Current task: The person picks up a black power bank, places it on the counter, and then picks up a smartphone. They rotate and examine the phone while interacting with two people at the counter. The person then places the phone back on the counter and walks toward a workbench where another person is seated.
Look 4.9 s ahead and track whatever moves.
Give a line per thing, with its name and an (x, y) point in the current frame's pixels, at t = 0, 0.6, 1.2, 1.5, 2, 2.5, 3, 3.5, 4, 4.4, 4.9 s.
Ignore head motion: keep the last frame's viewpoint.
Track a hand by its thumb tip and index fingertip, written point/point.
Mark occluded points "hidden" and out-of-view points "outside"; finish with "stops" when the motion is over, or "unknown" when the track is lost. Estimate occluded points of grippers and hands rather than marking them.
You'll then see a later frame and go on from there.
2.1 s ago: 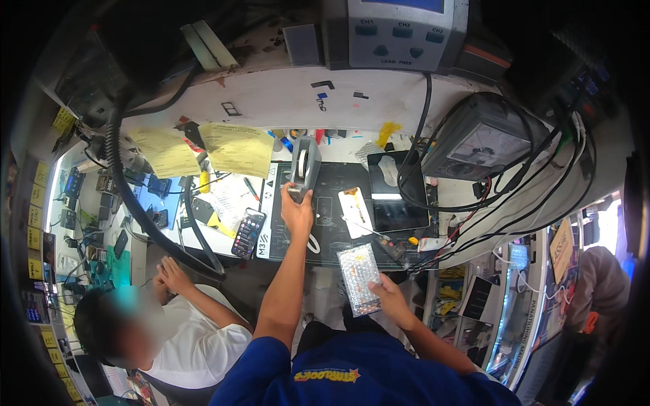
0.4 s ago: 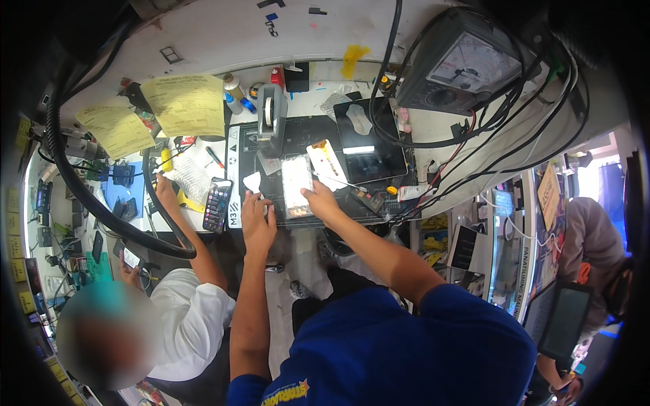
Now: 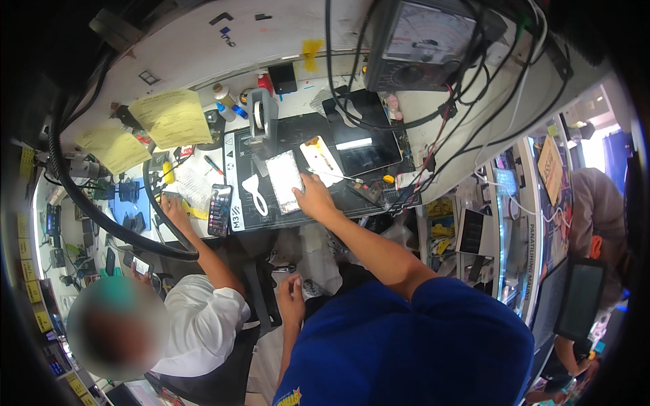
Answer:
black L-shaped phone battery: (366, 191) (366, 191) (378, 184) (362, 204) (341, 270) (369, 246) (382, 256) (384, 310) (374, 344) (367, 349) (405, 370)
left hand: (296, 279)/(297, 275) (295, 316)/(296, 313) (304, 333)/(304, 329) (330, 283)/(330, 280) (340, 264)/(337, 261) (305, 307)/(304, 301) (310, 317)/(311, 310) (295, 339)/(297, 331) (293, 366)/(295, 356) (327, 405)/(325, 399) outside
right hand: (295, 188)/(303, 177) (345, 222)/(348, 212) (377, 182)/(376, 176) (371, 203)/(364, 204) (351, 271)/(347, 268) (373, 252)/(371, 250) (387, 265)/(383, 260) (382, 317)/(382, 314) (372, 350)/(375, 347) (369, 358)/(370, 357) (405, 372)/(408, 371)

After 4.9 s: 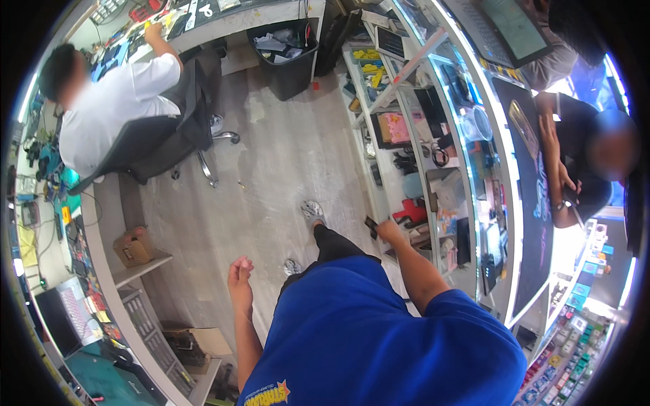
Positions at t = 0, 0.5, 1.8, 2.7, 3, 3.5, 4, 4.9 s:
black L-shaped phone battery: (372, 226) (318, 233) (372, 160) hidden hidden hidden hidden hidden
left hand: (243, 263)/(245, 260) (238, 331)/(240, 325) (301, 291)/(300, 297) (305, 280)/(312, 289) (290, 312)/(301, 311) (298, 366)/(300, 363) (289, 361)/(295, 356) (265, 401)/(268, 396)
right hand: (373, 230)/(377, 230) (324, 233)/(330, 229) (371, 161)/(372, 163) (332, 212)/(333, 216) (321, 176)/(320, 178) (247, 302)/(246, 296) (222, 299)/(223, 290) (207, 367)/(207, 363)

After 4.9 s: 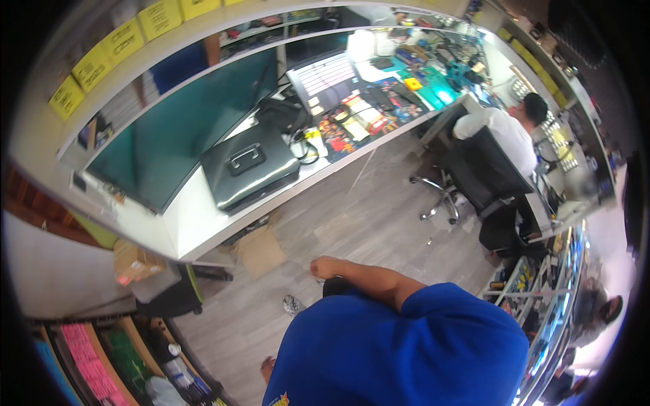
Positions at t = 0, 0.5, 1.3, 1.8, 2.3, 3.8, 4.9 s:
left hand: (268, 352)/(270, 350) (260, 292)/(262, 290) (293, 244)/(292, 249) (277, 253)/(276, 258) (325, 242)/(323, 246) outside/(437, 401) (431, 367)/(427, 364)
right hand: (312, 274)/(313, 272) (368, 255)/(371, 253) (397, 239)/(394, 242) (373, 259)/(370, 268) (396, 326)/(389, 329) outside (449, 400)/(446, 397)

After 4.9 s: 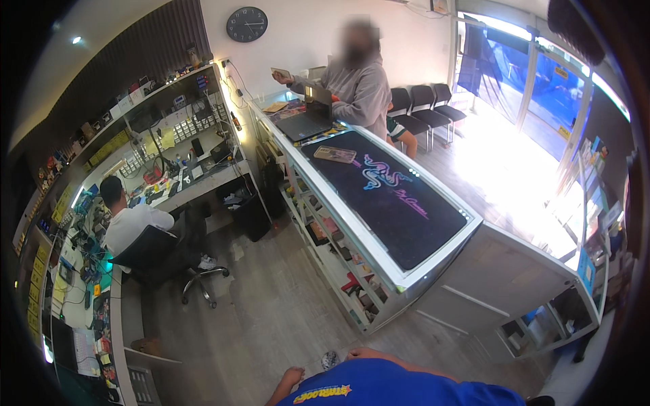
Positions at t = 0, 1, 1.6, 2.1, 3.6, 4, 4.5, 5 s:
left hand: (306, 368)/(306, 369) (266, 327)/(269, 327) (264, 274)/(265, 278) (264, 264)/(266, 268) (267, 264)/(269, 269) (267, 265)/(268, 271) (267, 265)/(267, 271) (263, 258)/(264, 264)
right hand: (351, 361)/(350, 360) (267, 186)/(272, 189) (277, 182)/(279, 185) (277, 187)/(281, 190) stops

